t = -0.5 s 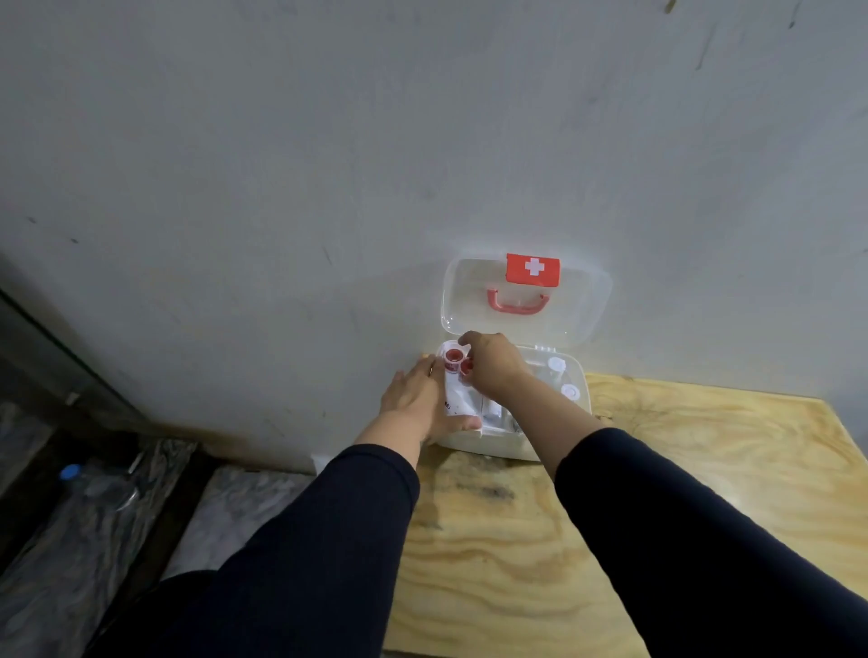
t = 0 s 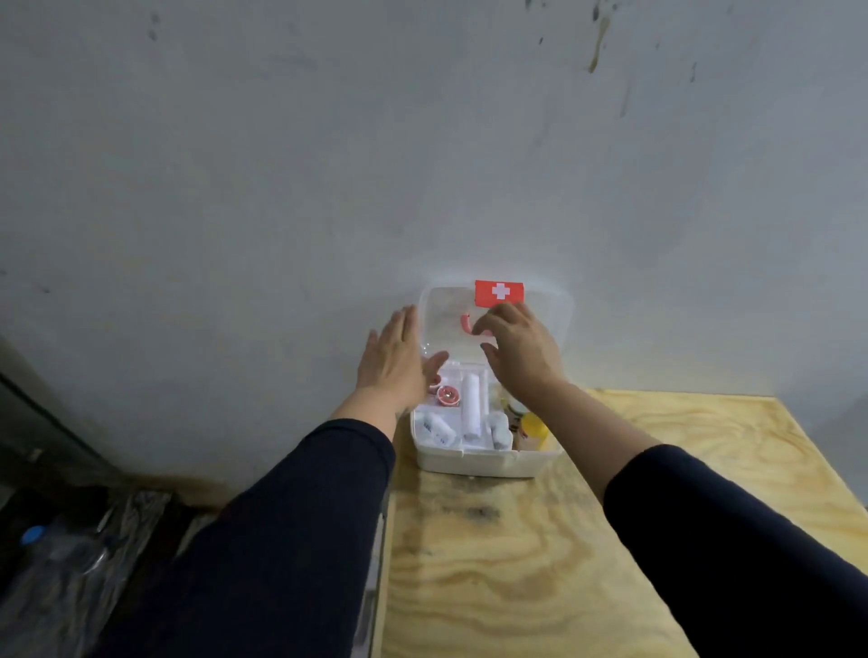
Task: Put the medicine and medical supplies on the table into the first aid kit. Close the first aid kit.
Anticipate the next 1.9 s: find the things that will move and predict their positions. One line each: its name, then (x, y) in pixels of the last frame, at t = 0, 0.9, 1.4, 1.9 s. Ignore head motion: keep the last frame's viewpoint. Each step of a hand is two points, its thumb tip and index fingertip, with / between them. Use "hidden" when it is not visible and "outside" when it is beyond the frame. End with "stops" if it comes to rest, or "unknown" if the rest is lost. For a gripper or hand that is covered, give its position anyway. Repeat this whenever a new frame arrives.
translucent first aid kit lid with red handle and latch: (496, 320) (489, 369) (487, 404) (491, 386)
left hand: (446, 348)/(411, 298) (495, 404)/(467, 347) (485, 444)/(467, 393) (486, 415)/(473, 362)
right hand: (486, 345)/(477, 330) (533, 424)/(519, 383) (514, 449)/(513, 412) (505, 423)/(516, 368)

